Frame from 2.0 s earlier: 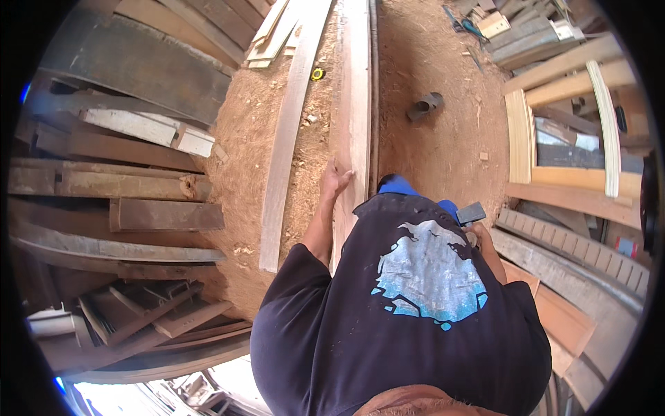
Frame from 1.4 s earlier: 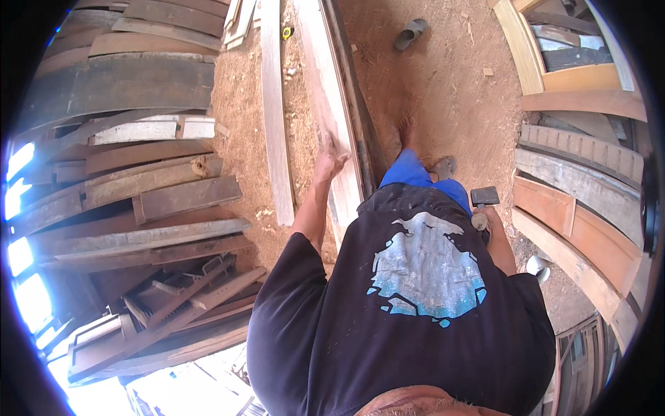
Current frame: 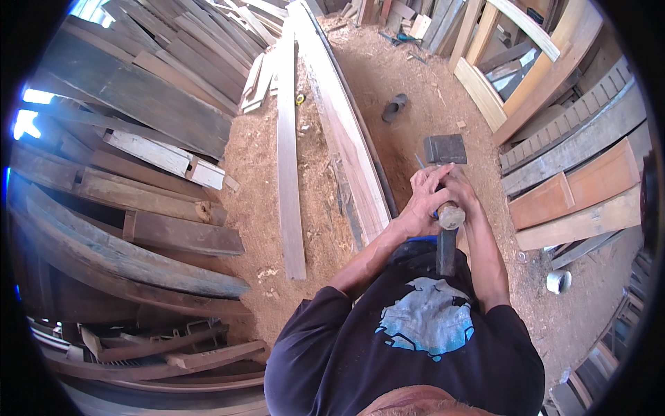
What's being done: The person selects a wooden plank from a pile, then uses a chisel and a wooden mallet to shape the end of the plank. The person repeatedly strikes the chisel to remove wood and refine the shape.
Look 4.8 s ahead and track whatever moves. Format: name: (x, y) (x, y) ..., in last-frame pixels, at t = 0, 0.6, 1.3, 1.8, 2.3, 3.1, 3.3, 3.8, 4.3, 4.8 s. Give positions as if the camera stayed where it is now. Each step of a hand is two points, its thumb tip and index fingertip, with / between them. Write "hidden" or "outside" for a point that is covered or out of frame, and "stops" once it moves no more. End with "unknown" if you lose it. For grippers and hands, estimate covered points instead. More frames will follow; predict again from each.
hatchet with dark steel head: (445, 156) (449, 185) (436, 193) (448, 207) (443, 203) (451, 189) (472, 168) (498, 170) (451, 158) (439, 155)
wooden-handled chisel: (447, 211) (386, 165) (381, 174) (376, 228) (380, 226) (367, 159) (383, 158) (384, 166) (390, 174) (383, 166)
left hand: (449, 218)/(457, 192) (405, 170)/(396, 167) (399, 178)/(390, 173) (383, 231)/(369, 203) (384, 231)/(370, 202) (390, 167)/(381, 158) (401, 162)/(391, 154) (400, 171)/(393, 166) (403, 181)/(401, 173) (403, 169)/(398, 163)
right hand: (432, 176)/(429, 173) (424, 198)/(430, 197) (417, 208)/(418, 198) (424, 217)/(428, 211) (419, 215)/(425, 212) (428, 205)/(433, 196) (439, 188)/(445, 181) (447, 184)/(454, 174) (419, 174)/(426, 162) (428, 183)/(434, 169)

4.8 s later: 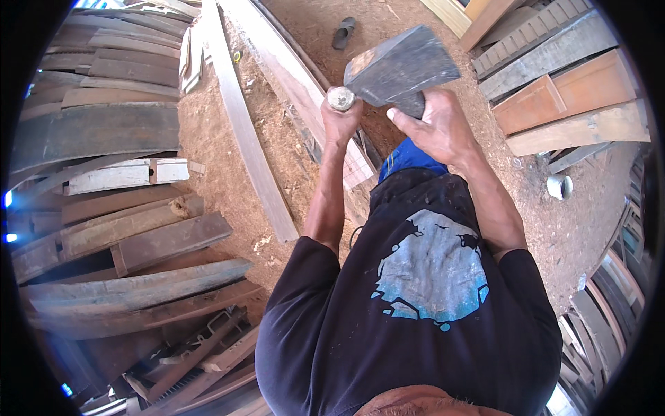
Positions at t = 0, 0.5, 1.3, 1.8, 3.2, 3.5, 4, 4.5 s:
hatchet with dark steel head: (401, 73) (469, 70) (415, 57) (376, 97) (406, 88) (364, 125) (435, 78) (512, 65)
wooden-handled chisel: (340, 100) (348, 99) (362, 118) hidden (357, 140) (358, 146) (355, 105) (354, 112)
left hand: (364, 96)/(356, 92) (368, 102)/(359, 99) (380, 122)/(373, 114) (369, 107)/(360, 92) (377, 144)/(372, 134) (377, 144)/(372, 126) (379, 106)/(369, 103) (372, 115)/(363, 112)
right hand: (396, 111)/(399, 91) (425, 103)/(427, 86) (398, 99)/(400, 78) (388, 131)/(390, 111) (397, 123)/(399, 104) (393, 143)/(393, 126) (417, 127)/(417, 106) (443, 98)/(449, 93)

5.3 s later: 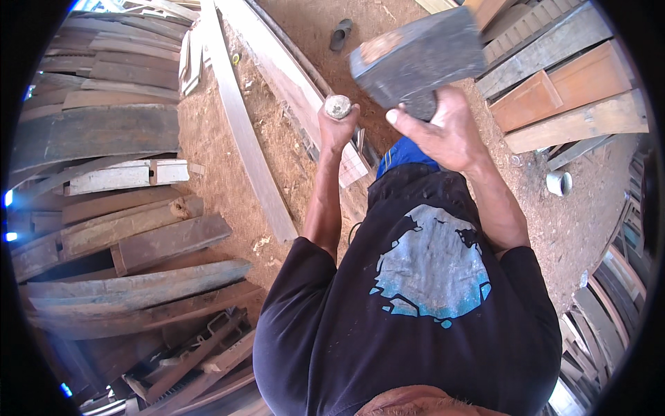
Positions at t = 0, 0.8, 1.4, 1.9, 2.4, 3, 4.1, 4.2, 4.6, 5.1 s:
hatchet with dark steel head: (418, 64) (374, 95) (347, 130) (383, 79) (527, 58) (366, 119) (520, 70) (521, 70) (379, 99) (445, 60)
wooden-handled chisel: (337, 107) (341, 140) (340, 149) hidden hidden (355, 149) (349, 93) (352, 95) (347, 94) (342, 93)
left hand: (356, 106)/(349, 106) (360, 137)/(350, 123) (359, 138)/(351, 123) (362, 103)/(353, 95) (372, 123)/(363, 121) (370, 134)/(361, 119) (369, 96)/(359, 93) (371, 98)/(362, 94) (375, 112)/(373, 98) (360, 96)/(352, 94)
right hand: (397, 112)/(398, 93) (361, 124)/(362, 107) (377, 134)/(371, 116) (380, 127)/(380, 106) (452, 80)/(459, 71) (383, 142)/(382, 125) (461, 85)/(462, 71) (462, 83)/(467, 73) (398, 117)/(399, 101) (423, 91)/(426, 78)

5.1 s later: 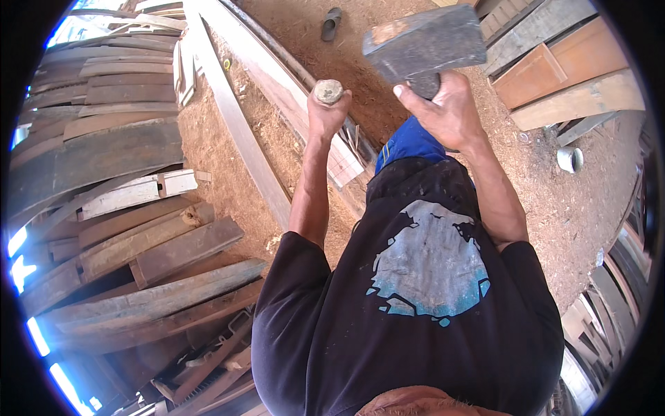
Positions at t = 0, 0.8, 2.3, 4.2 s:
hatchet with dark steel head: (424, 50) (368, 105) (403, 90) (377, 100)
wooden-handled chisel: (328, 93) hidden (353, 125) (362, 132)
left hand: (348, 93)/(339, 92) (370, 112)/(364, 107) (372, 128)/(366, 116) (378, 134)/(369, 128)
right hand: (402, 89)/(406, 73) (391, 117)/(396, 105) (382, 114)/(383, 100) (396, 131)/(402, 117)

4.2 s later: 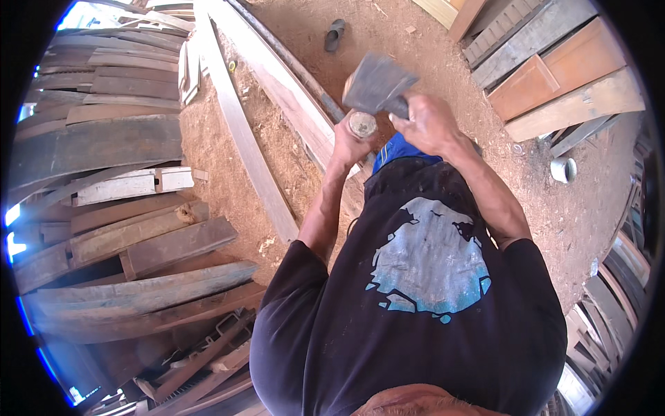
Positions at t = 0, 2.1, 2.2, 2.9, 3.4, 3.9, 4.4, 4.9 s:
hatchet with dark steel head: (378, 88) (362, 104) (365, 99) (493, 35) (412, 59) (394, 100) (444, 84) (429, 63)
wooden-handled chisel: (362, 125) (349, 146) (350, 143) (349, 124) (353, 143) (362, 129) (400, 115) (382, 77)
left hand: (377, 127)/(369, 121) (369, 139)/(361, 135) (367, 134)/(359, 130) (369, 124)/(359, 123) (372, 142)/(363, 136) (375, 125)/(363, 115) (410, 100)/(393, 90) (431, 108)/(441, 99)
right hand: (396, 117)/(401, 106) (386, 134)/(388, 120) (384, 130)/(388, 114) (427, 75)/(438, 74) (392, 99)/(391, 85) (385, 130)/(383, 111) (421, 102)/(414, 94) (414, 76)/(410, 75)

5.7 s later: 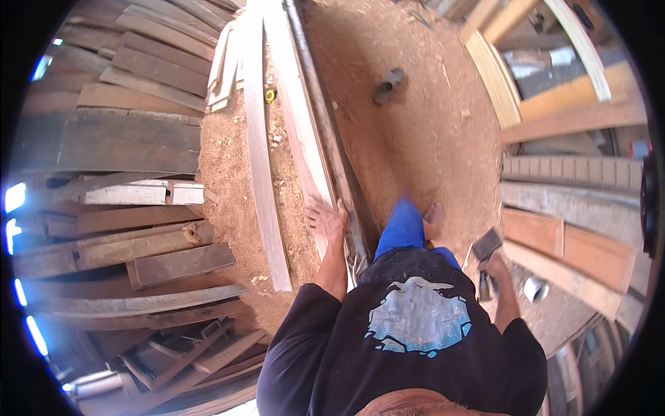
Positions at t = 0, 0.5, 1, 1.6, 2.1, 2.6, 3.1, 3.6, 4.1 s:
hatchet with dark steel head: (486, 246) (440, 161) (352, 98) (291, 100) (271, 89) (288, 103) (282, 116) (298, 118) (265, 157)
wooden-handled chisel: (484, 285) (468, 192) (396, 118) hidden hidden (309, 79) (313, 95) (313, 84) (291, 134)
long pale grooved wooden plank: (301, 130) (301, 130) (298, 90) (295, 84) (296, 116) (317, 126) (318, 153) (332, 147) (324, 166)
left hand: (339, 203)/(308, 200) (343, 205)/(312, 200) (342, 174)/(310, 166) (341, 184)/(310, 164) (318, 177)/(303, 177) (340, 194)/(327, 193) (339, 203)/(307, 205) (353, 202)/(325, 201) (321, 180)/(288, 198)
right hand: (479, 267)/(486, 257) (449, 179)/(453, 169) (366, 116)/(371, 103) (308, 97)/(306, 92) (283, 80)/(280, 78) (296, 94)/(293, 90) (296, 112)/(292, 108) (304, 105)/(300, 106) (276, 158)/(279, 155)

